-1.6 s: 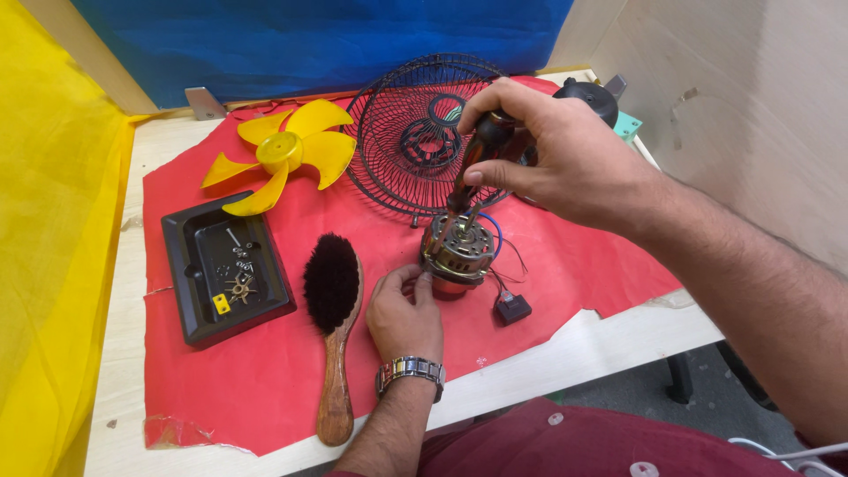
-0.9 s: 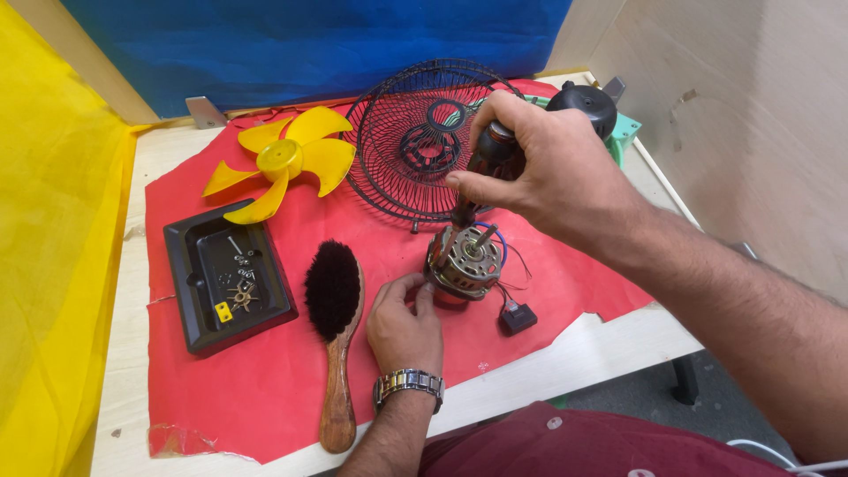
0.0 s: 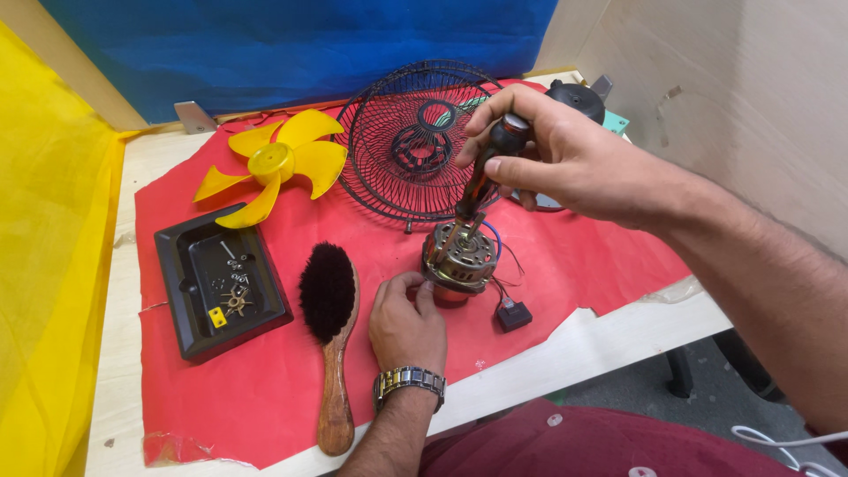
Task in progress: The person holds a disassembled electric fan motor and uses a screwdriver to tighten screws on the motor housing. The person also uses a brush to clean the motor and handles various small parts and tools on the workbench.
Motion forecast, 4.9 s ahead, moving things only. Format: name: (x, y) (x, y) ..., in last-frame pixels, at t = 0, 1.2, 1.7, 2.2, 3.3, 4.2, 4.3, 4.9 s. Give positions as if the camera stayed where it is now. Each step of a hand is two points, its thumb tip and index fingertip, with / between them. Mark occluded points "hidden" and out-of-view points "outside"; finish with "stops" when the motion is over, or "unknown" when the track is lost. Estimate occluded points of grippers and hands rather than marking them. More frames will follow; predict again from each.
black and orange screwdriver: (478, 186) (475, 179) (484, 185) (489, 192) (496, 198) (486, 196) (488, 197) (494, 196)
right hand: (488, 166)/(471, 135) (491, 162)/(468, 133) (490, 163)/(491, 136) (475, 168)/(515, 138) (491, 165)/(516, 147) (494, 197)/(486, 164) (497, 198)/(492, 164) (498, 196)/(505, 167)

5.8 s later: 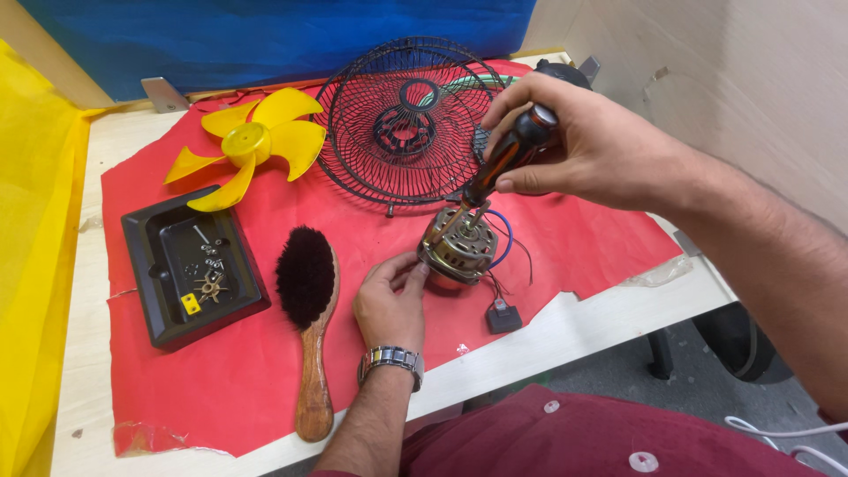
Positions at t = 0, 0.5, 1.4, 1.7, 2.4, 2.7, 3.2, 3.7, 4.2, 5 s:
black and orange screwdriver: (485, 179) (497, 176) (495, 186) (499, 187) (563, 134) (552, 250) (532, 241) (528, 251) (546, 249) (581, 183)
metal fan motor with wires: (458, 248) (466, 246) (465, 243) (463, 240) (466, 240) (468, 242) (464, 241) (466, 239) (480, 239) (508, 243)
left hand: (421, 267)/(414, 258) (425, 259)/(420, 254) (426, 260)/(423, 255) (428, 261)/(424, 257) (445, 273)/(436, 268) (445, 272)/(433, 265) (461, 282)/(399, 246) (480, 276)/(430, 239) (449, 265)/(446, 252) (475, 264)/(473, 256)
right hand: (503, 183)/(491, 130) (515, 181)/(509, 144) (485, 192)/(506, 160) (491, 172)/(540, 166) (590, 69)/(586, 84) (490, 258)/(488, 218) (485, 257)/(479, 212) (474, 271)/(494, 202) (506, 261)/(499, 200) (607, 112)/(589, 137)

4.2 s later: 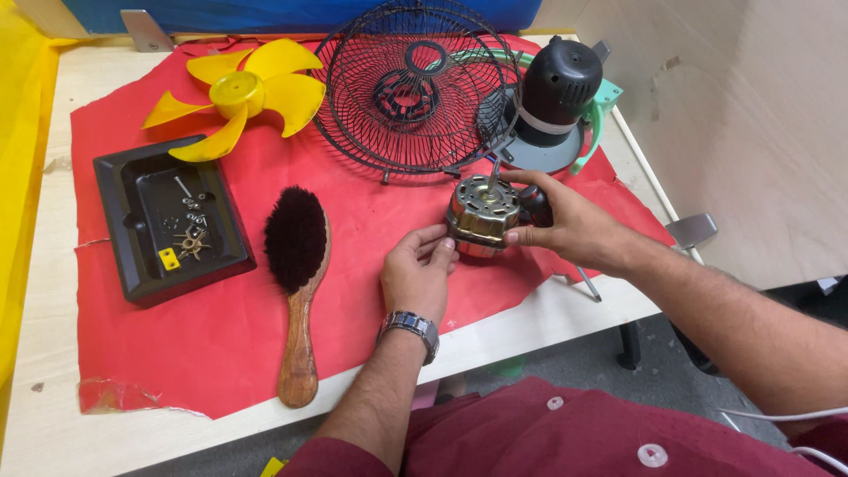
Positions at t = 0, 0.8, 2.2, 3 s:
black and orange screwdriver: (550, 231) (597, 162) (597, 159) (603, 157)
metal fan motor with wires: (482, 216) (512, 221) (515, 214) (513, 214)
left hand: (449, 241)/(446, 228) (476, 241)/(474, 233) stops
right hand: (508, 240)/(504, 176) (633, 88)/(609, 114) (622, 138)/(632, 99) (644, 158)/(619, 120)

